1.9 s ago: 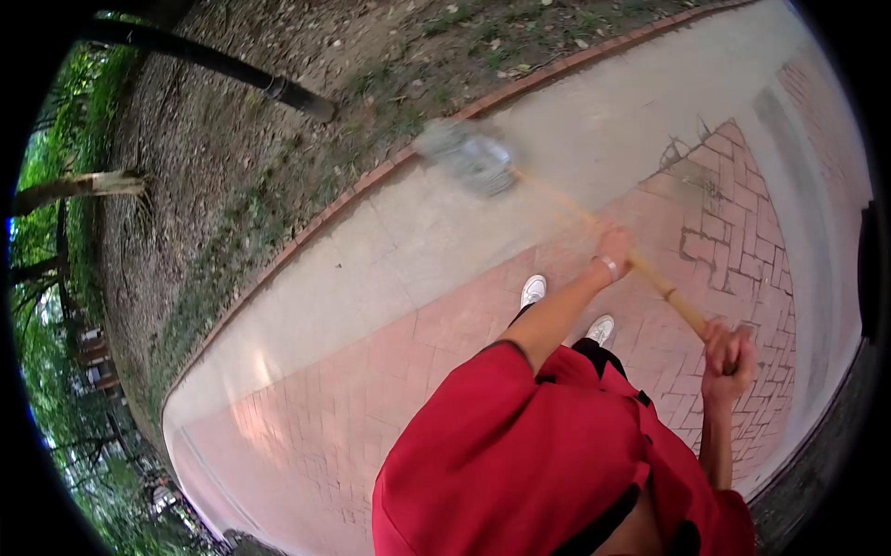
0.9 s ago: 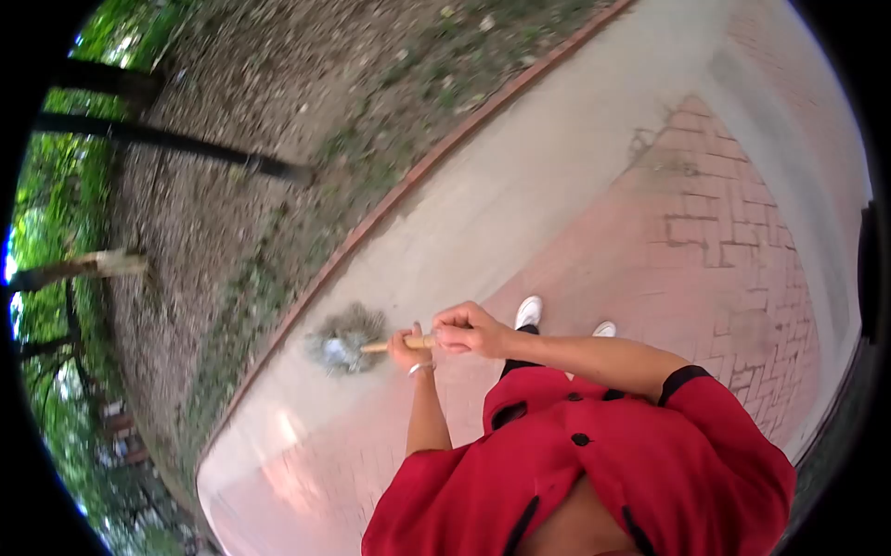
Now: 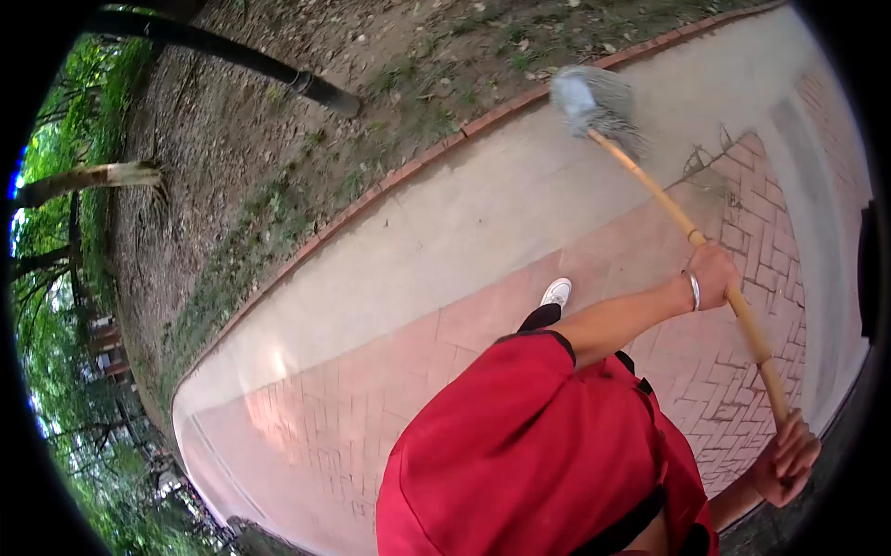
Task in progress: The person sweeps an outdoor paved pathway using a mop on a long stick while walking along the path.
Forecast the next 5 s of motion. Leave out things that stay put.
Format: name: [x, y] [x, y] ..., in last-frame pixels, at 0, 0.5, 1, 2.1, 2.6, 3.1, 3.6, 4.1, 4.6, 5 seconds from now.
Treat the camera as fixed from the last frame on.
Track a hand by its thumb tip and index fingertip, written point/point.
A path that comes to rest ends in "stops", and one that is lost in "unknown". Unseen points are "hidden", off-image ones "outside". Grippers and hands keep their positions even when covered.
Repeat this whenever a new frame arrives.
string mop with long bamboo handle: [660, 195] [443, 276] [698, 253] [807, 226] [839, 174] [767, 138] hidden hidden [809, 82] hidden
left hand: [723, 289]/[720, 285] [485, 283]/[479, 286] [685, 296]/[688, 299] [794, 288]/[795, 285] [831, 229]/[829, 227] [743, 164]/[736, 167] [820, 123]/[820, 122] [840, 139]/[836, 137] [809, 131]/[809, 132] [821, 106]/[817, 103]
right hand: [805, 464]/[793, 465] [568, 290]/[566, 308] [790, 413]/[768, 425] unknown

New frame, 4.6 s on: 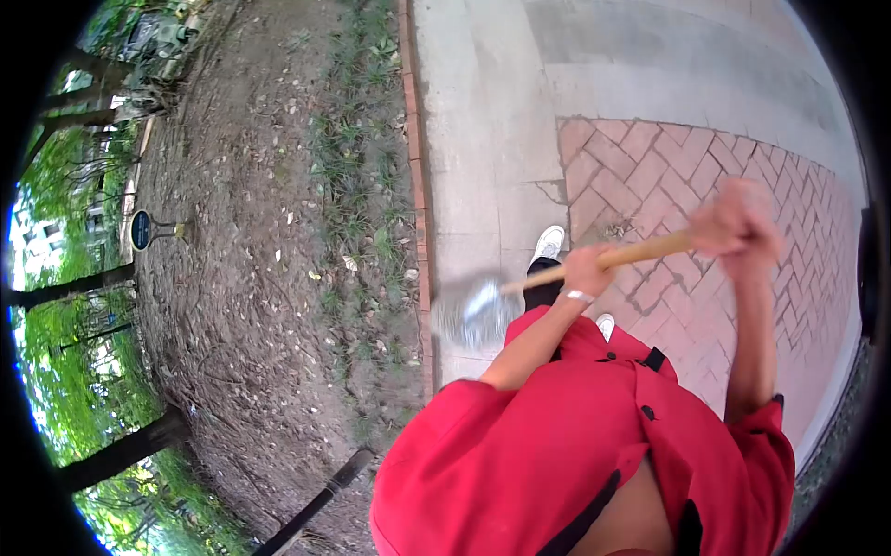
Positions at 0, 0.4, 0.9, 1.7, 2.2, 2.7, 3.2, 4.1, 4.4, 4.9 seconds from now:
string mop with long bamboo handle: [546, 275] [523, 51] [594, 207] [639, 250] [505, 475] [555, 357] [555, 125] [490, 376] [526, 214] [476, 310]
left hand: [611, 258]/[613, 254] [587, 92]/[580, 101] [658, 291]/[643, 291] [592, 288]/[586, 271] [444, 460]/[450, 450] [476, 363]/[480, 360] [521, 169]/[525, 166] [417, 384]/[422, 384] [477, 232]/[481, 229] [379, 368]/[381, 368]
right hand: [748, 200]/[742, 228] [671, 130]/[665, 157] [780, 484]/[762, 460] [589, 503]/[565, 487] [290, 535]/[294, 521] [369, 491]/[362, 472] [518, 328]/[497, 319] [304, 505]/[297, 491] [419, 399]/[409, 385] [243, 486]/[262, 490]

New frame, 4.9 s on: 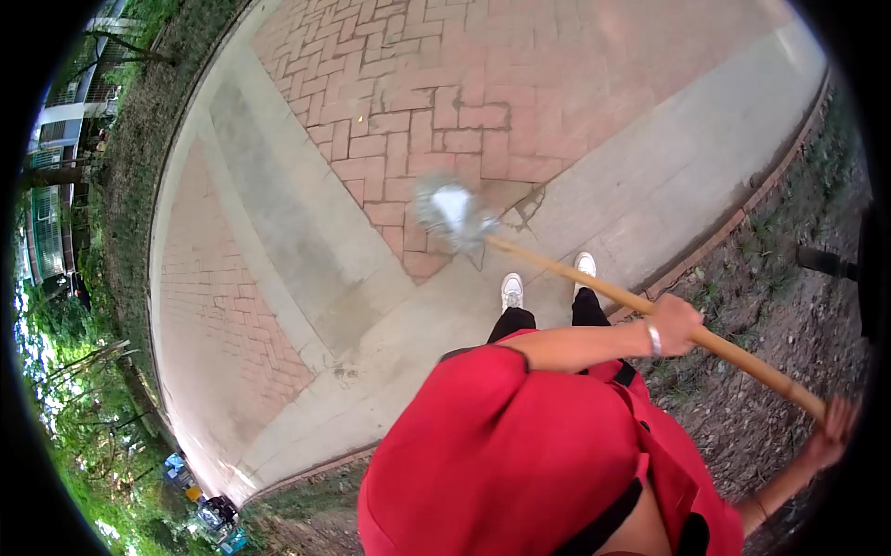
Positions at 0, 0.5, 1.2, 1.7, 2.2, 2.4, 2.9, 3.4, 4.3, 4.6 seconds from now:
string mop with long bamboo handle: [582, 278] [538, 272] [607, 256] [398, 331] [471, 301] [383, 334] [364, 367] [373, 345] [247, 367] [253, 388]
left hand: [683, 338]/[682, 335] [590, 310]/[588, 308] [686, 312]/[686, 309] [475, 329]/[471, 330] [570, 292]/[568, 292] [455, 315]/[451, 319] [451, 319]/[452, 320] [396, 333]/[391, 325] [283, 325]/[286, 330] [276, 334]/[281, 338]

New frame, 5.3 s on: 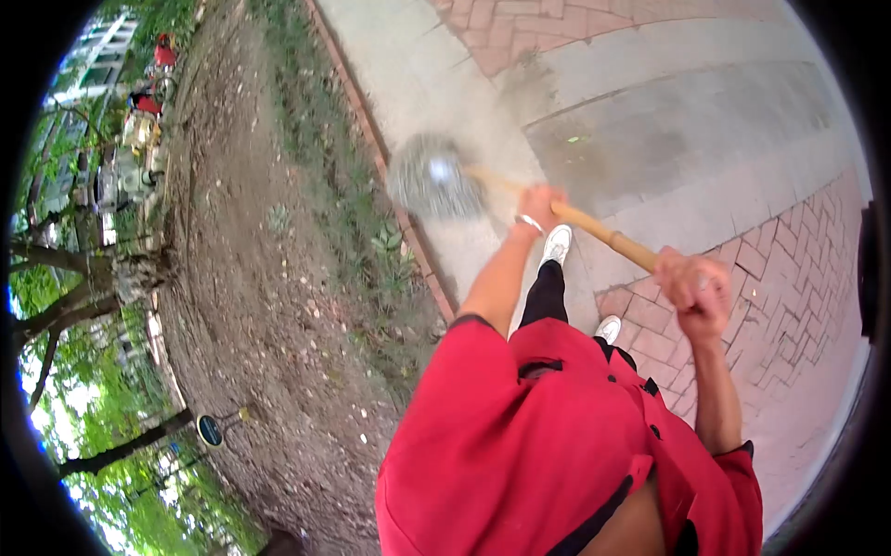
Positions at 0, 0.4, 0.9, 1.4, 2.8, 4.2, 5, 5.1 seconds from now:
string mop with long bamboo handle: [507, 186] [474, 166] [463, 117] [517, 145] [470, 110] [543, 155] [571, 316] [568, 274]
left hand: [566, 201]/[559, 207] [586, 190]/[579, 197] [540, 160]/[530, 166] [617, 199]/[612, 199] [484, 187]/[475, 178] [511, 206]/[512, 199] [533, 381]/[536, 381] [532, 320]/[537, 321]
right hand: [702, 285]/[691, 309] [843, 191]/[829, 241] [652, 114]/[657, 162] [855, 281]/[834, 307] [572, 271]/[550, 285] [554, 340]/[534, 338] [510, 554]/[523, 543] [551, 458]/[554, 444]

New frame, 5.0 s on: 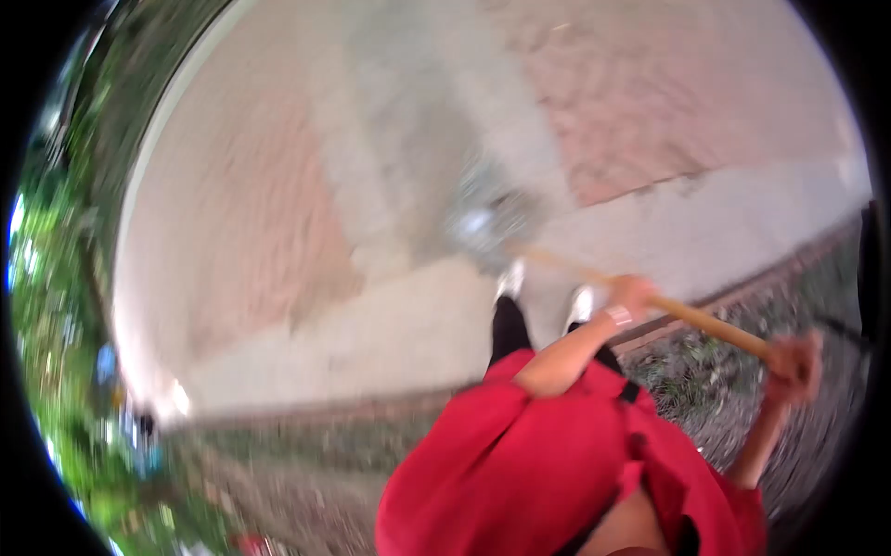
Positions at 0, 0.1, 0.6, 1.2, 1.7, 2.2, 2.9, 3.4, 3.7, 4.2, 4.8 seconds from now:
string mop with long bamboo handle: [579, 271] [536, 275] [491, 324] [441, 294] [489, 269] [646, 209] [342, 306] [456, 246] [435, 206] [714, 138] [630, 25]
left hand: [646, 306]/[647, 301] [587, 301]/[589, 295] [470, 322]/[464, 315] [481, 298]/[475, 300] [569, 304]/[571, 299] [673, 288]/[674, 286] [436, 301]/[435, 297] [547, 260]/[546, 257] [504, 244]/[502, 242] [756, 239]/[753, 237] [665, 104]/[660, 96]
right hand: [806, 353]/[798, 337] [713, 311]/[699, 306] [648, 279]/[640, 300] [572, 291]/[574, 313] [785, 337]/[766, 353] [787, 420]/[767, 431] [566, 228]/[573, 250] [707, 230]/[703, 256] [681, 207]/[672, 224] unknown

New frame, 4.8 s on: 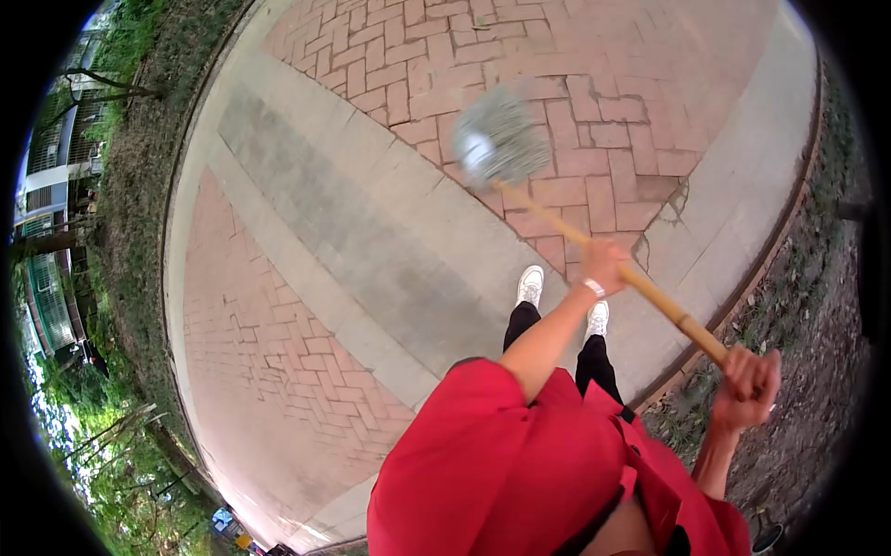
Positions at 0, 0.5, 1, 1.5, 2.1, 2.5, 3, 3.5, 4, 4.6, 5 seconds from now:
string mop with long bamboo handle: [560, 225] [410, 346] [709, 260] [553, 316] [550, 371] [760, 332] [731, 183] [464, 149] [644, 72] [771, 95] outside
left hand: [626, 276]/[619, 272] [483, 337]/[482, 328] [753, 347]/[750, 342] [629, 348]/[623, 346] [608, 368]/[608, 366] [738, 393]/[739, 388] [723, 264]/[725, 259] [515, 189]/[512, 191] [692, 160]/[691, 157] [786, 185]/[786, 184] [657, 61]/[653, 55]
right hand: [773, 360]/[756, 382] [630, 278]/[631, 303] unknown

